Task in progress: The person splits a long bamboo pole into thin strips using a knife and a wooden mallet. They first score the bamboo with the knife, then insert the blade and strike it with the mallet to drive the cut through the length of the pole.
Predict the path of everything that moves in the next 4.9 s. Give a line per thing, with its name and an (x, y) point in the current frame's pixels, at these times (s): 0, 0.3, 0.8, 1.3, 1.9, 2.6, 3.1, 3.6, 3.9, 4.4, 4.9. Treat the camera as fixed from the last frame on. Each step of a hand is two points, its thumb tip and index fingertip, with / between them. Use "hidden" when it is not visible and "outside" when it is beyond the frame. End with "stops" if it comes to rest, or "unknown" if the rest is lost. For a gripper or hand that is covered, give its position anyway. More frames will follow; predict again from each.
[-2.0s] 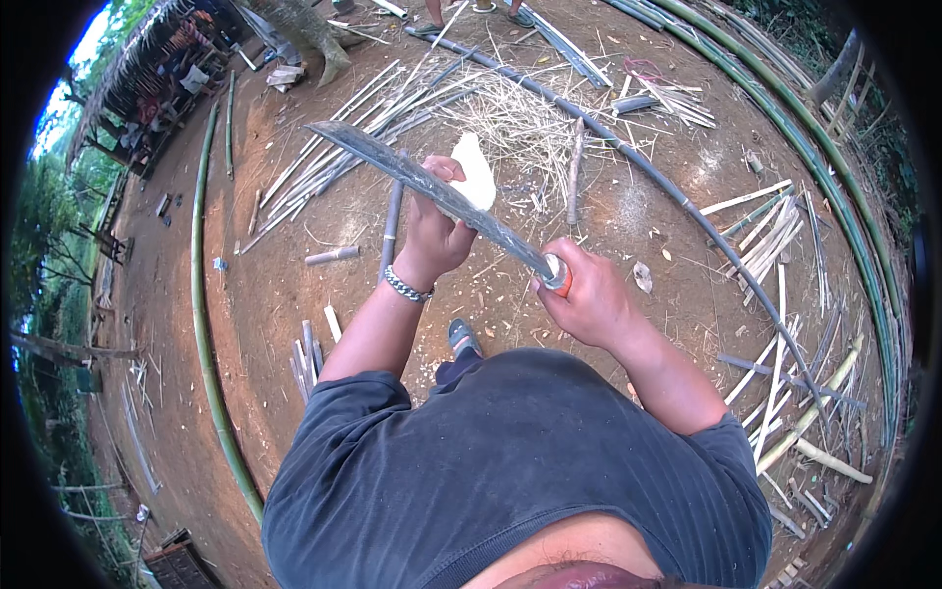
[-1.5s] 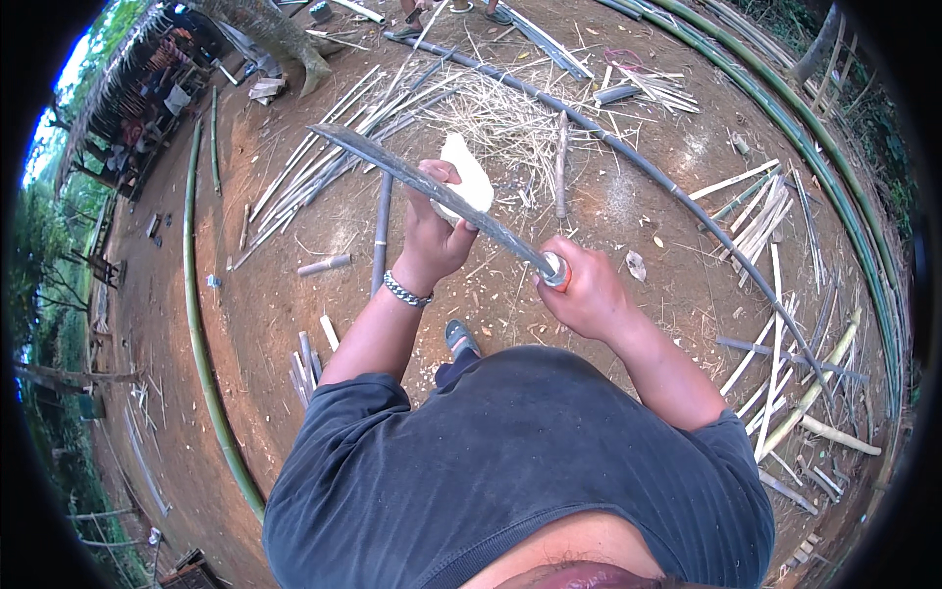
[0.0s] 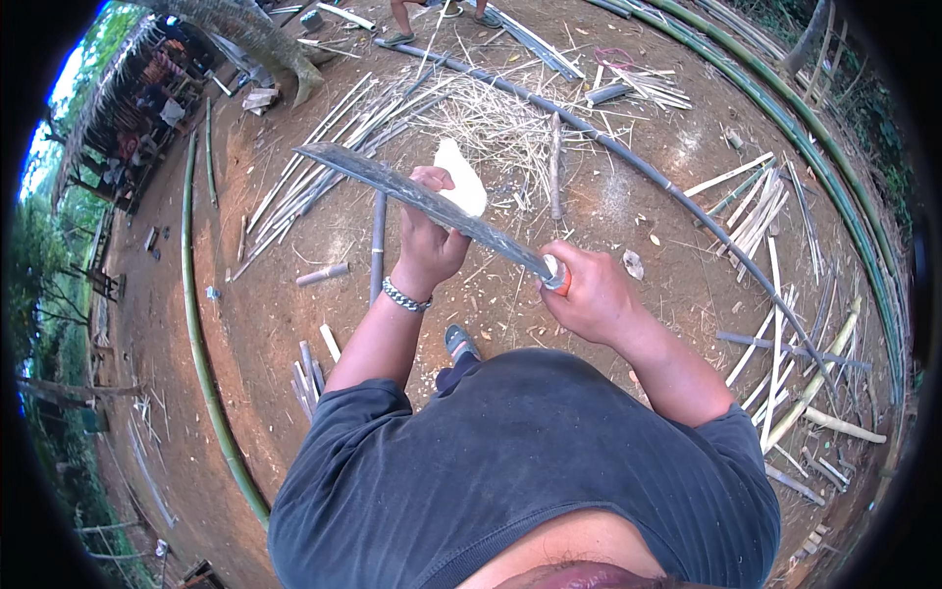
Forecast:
machete with orange handle: (442, 209) (439, 206) (439, 206) (435, 178) (431, 155) (447, 180) (424, 182) (382, 192) (381, 189) (385, 127) (359, 69)
dark bamboo pole: (462, 181) (458, 181) (456, 181) (444, 178) (441, 166) hidden hidden (390, 166) (402, 162) (398, 112) (393, 99)
left hand: (475, 215)/(447, 187) (471, 214)/(447, 185) (477, 220)/(449, 189) (455, 207)/(421, 154) (390, 182)/outside (499, 111)/outside (426, 137)/(400, 42) (335, 181)/(287, 27) (318, 183)/(326, 143) (322, 110)/(332, 93) (348, 93)/(343, 71)
right hand: (546, 280)/(544, 261) (543, 280)/(545, 261) (543, 281)/(544, 262) (538, 263)/(533, 242) (540, 245)/(542, 231) (491, 226)/(499, 218) (469, 226)/(476, 216) (462, 237)/(471, 231) (474, 234)/(475, 229) (492, 166)/(492, 161) (454, 137)/(461, 130)

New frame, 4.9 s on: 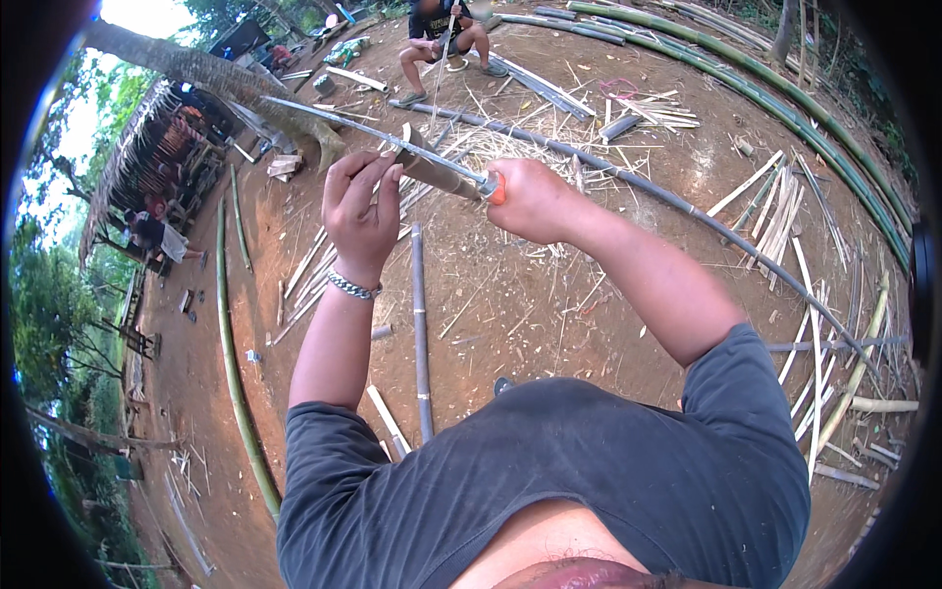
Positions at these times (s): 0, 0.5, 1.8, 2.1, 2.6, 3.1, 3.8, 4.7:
machete with orange handle: (400, 144) (378, 126) (404, 148) (400, 133) (399, 88) (418, 61) (428, 102) (436, 86)
dark bamboo pole: (439, 174) (402, 159) (362, 135) (363, 122) (370, 77) (393, 60) (387, 59) (399, 67)
left hand: (396, 171)/(389, 150) (357, 134)/(349, 128) (295, 98)/(282, 98) (282, 81)/(295, 76) outside outside outside outside
right hand: (499, 205)/(504, 197) (458, 180)/(461, 168) (429, 191)/(439, 178) (421, 171)/(432, 160) (420, 118)/(425, 109) (446, 85)/(448, 71) (440, 133)/(447, 127) (460, 109)/(465, 107)

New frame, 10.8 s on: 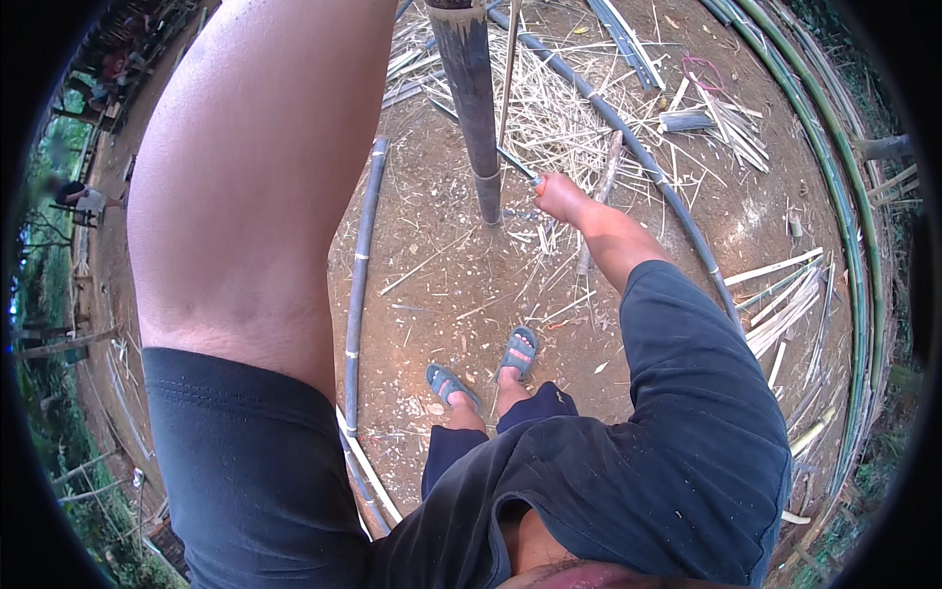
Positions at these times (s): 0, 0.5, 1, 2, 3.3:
machete with orange handle: (508, 158) (514, 159) (497, 160) (498, 151) (477, 173)
dark bamboo pole: (471, 88) (482, 96) (450, 85) (455, 77) (414, 86)
right hand: (538, 195)/(541, 191) (544, 195)/(546, 190) (523, 208)/(529, 200) (532, 194)/(532, 177) (478, 221)/(492, 210)

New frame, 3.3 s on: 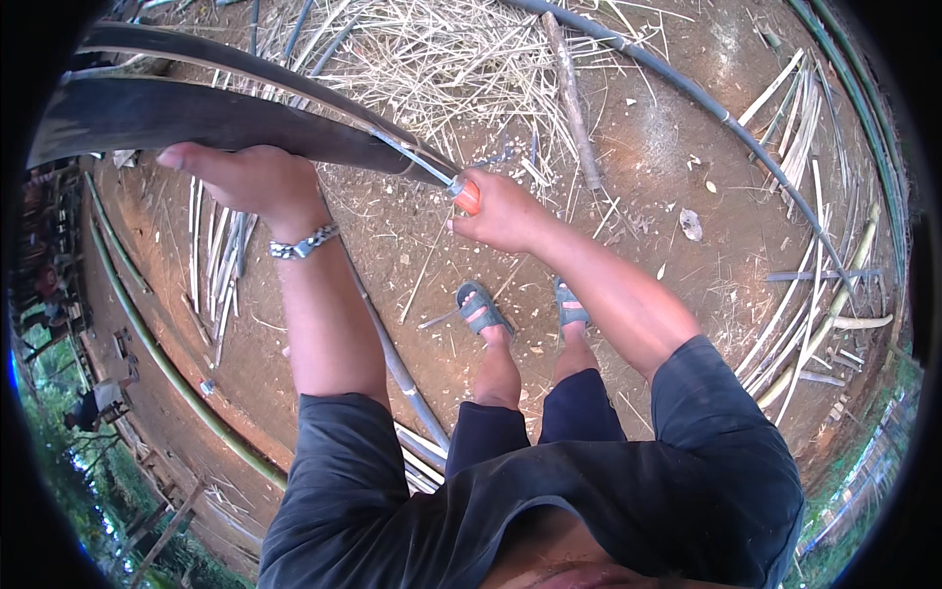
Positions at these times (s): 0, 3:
machete with orange handle: (417, 161) (529, 189)
dark bamboo pole: (243, 122) (430, 66)
right hand: (456, 224)/(465, 194) (543, 221)/(541, 213)

